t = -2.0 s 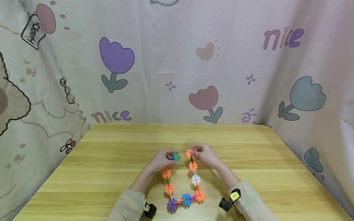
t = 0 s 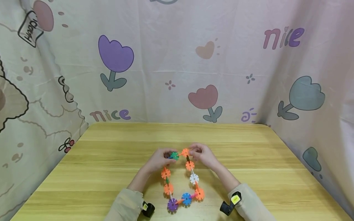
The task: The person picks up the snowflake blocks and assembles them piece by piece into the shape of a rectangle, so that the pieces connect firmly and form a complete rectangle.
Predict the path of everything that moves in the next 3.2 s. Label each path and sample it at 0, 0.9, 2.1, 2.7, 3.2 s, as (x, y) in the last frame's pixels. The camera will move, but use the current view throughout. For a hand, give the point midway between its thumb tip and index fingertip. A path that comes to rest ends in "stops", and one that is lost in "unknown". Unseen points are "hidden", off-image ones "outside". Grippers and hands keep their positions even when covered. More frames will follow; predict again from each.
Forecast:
colorful snowflake block rectangle: (181, 178) (178, 175) (186, 163) (184, 159) (185, 160)
left hand: (174, 158) (169, 155) (167, 157) stops
right hand: (185, 153) (191, 185) (200, 155) (196, 149) (197, 151)

